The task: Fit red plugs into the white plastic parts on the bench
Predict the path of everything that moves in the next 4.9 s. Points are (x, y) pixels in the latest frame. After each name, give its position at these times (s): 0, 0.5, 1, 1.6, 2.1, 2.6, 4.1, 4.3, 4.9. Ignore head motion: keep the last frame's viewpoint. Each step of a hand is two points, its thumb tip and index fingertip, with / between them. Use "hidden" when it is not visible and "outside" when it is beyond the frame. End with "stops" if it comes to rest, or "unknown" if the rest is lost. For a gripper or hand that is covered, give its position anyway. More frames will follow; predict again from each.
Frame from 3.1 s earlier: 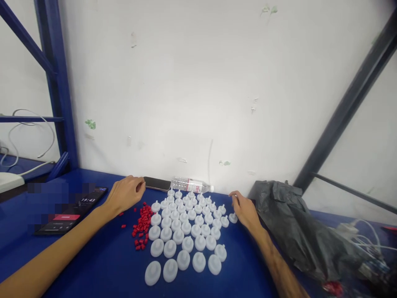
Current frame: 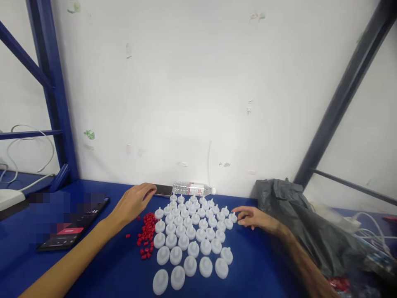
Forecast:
white plastic part: (233, 218) (233, 218) (238, 215) (232, 196) (200, 224) (202, 226) (196, 227) (198, 222) (239, 206)
left hand: (152, 190)/(154, 193) (150, 191)/(160, 193) (148, 199)/(165, 198) (166, 204)/(179, 206) (183, 216)/(192, 221) (185, 220)/(194, 226) (188, 228)/(184, 246) (185, 220)/(184, 232) (139, 199)/(141, 205)
right hand: (238, 226)/(232, 215) (233, 227)/(231, 217) (236, 220)/(241, 214) (229, 197)/(227, 193) (197, 231)/(194, 218) (198, 232)/(194, 219) (203, 236)/(190, 225) (202, 228)/(191, 215) (236, 202)/(235, 205)

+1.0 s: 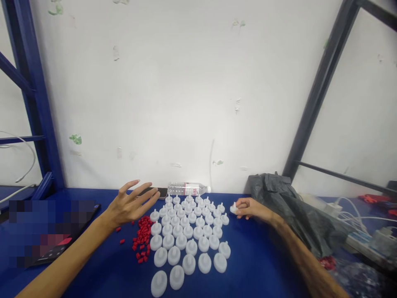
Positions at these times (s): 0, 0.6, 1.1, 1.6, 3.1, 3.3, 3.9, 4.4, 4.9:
white plastic part: (234, 209) (227, 191) (197, 220) (199, 222) (194, 222) (195, 217) (235, 201) (233, 208) hidden
left hand: (144, 201)/(161, 198) (162, 204)/(176, 205) (180, 214)/(189, 218) (182, 218)/(191, 222) (186, 225)/(183, 244) (182, 218)/(182, 231) (134, 202)/(136, 209) (143, 211)/(142, 217) (142, 214)/(143, 220)
right hand: (232, 215)/(237, 209) (224, 192)/(223, 189) (195, 228)/(191, 216) (196, 229)/(191, 217) (201, 232)/(187, 220) (199, 224)/(188, 211) (231, 198)/(231, 200) (231, 200)/(229, 203) (222, 207)/(221, 209)

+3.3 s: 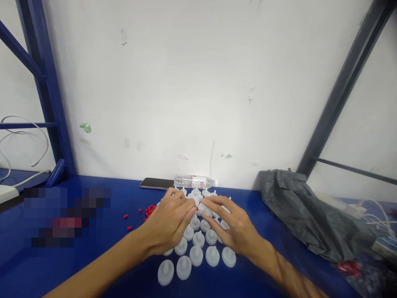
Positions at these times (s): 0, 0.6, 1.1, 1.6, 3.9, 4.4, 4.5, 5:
white plastic part: (203, 208) (243, 196) (241, 203) hidden (243, 203) stops
white plastic part: (229, 202) (229, 202) (229, 202) (228, 203) (212, 221) (212, 222) (212, 223) (213, 219)
small red plug: hidden hidden hidden hidden hidden (141, 284) (152, 266) (190, 200)
left hand: (189, 208)/(189, 221) (140, 192)/(143, 198) (150, 200)/(148, 206) (148, 203)/(149, 209) (191, 215)/(195, 220) unknown
right hand: (207, 216)/(196, 202) (239, 193)/(239, 195) (239, 195)/(236, 198) (229, 201)/(228, 203) (199, 226)/(205, 222) (199, 227)/(205, 223) (198, 228)/(204, 224) (199, 224)/(206, 216)

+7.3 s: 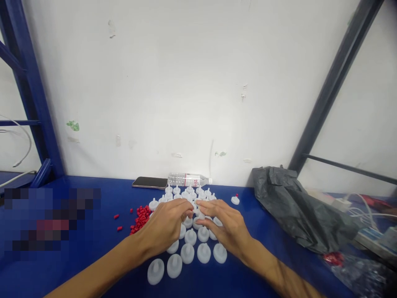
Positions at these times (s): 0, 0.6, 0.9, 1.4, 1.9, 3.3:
white plastic part: (200, 211) (217, 191) (226, 193) (224, 201) stops
white plastic part: hidden hidden (226, 211) (226, 211) (226, 211) (200, 212)
small red plug: (192, 213) (210, 189) (226, 188) hidden hidden (225, 197)
left hand: (183, 211)/(188, 221) (169, 188)/(175, 191) (152, 187)/(153, 195) (140, 204)/(141, 206) (139, 206)/(142, 209) (189, 208)/(196, 209)
right hand: (196, 218)/(195, 214) (215, 192)/(209, 189) (222, 186)/(226, 192) (222, 193)/(224, 199) (224, 192)/(223, 196) (199, 217)/(193, 206)

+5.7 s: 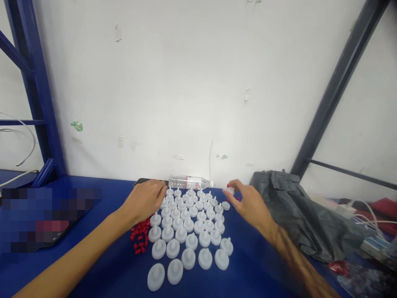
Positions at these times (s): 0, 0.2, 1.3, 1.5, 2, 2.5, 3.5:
white plastic part: (230, 191) (234, 195) (229, 215) (229, 215) hidden hidden hidden
white plastic part: (219, 209) (219, 209) (220, 205) (217, 199) (204, 216) stops
left hand: (161, 188)/(161, 198) (149, 188)/(154, 188) (141, 202)/(143, 206) (152, 189)/(154, 194) (192, 210)/(196, 212) (195, 214)/(201, 216) (192, 213)/(195, 218)
right hand: (225, 191)/(225, 190) (230, 192)/(231, 194) (222, 203)/(221, 205) (219, 198)/(218, 201) (197, 222)/(198, 210) (195, 225)/(197, 212) (199, 219)/(199, 214)

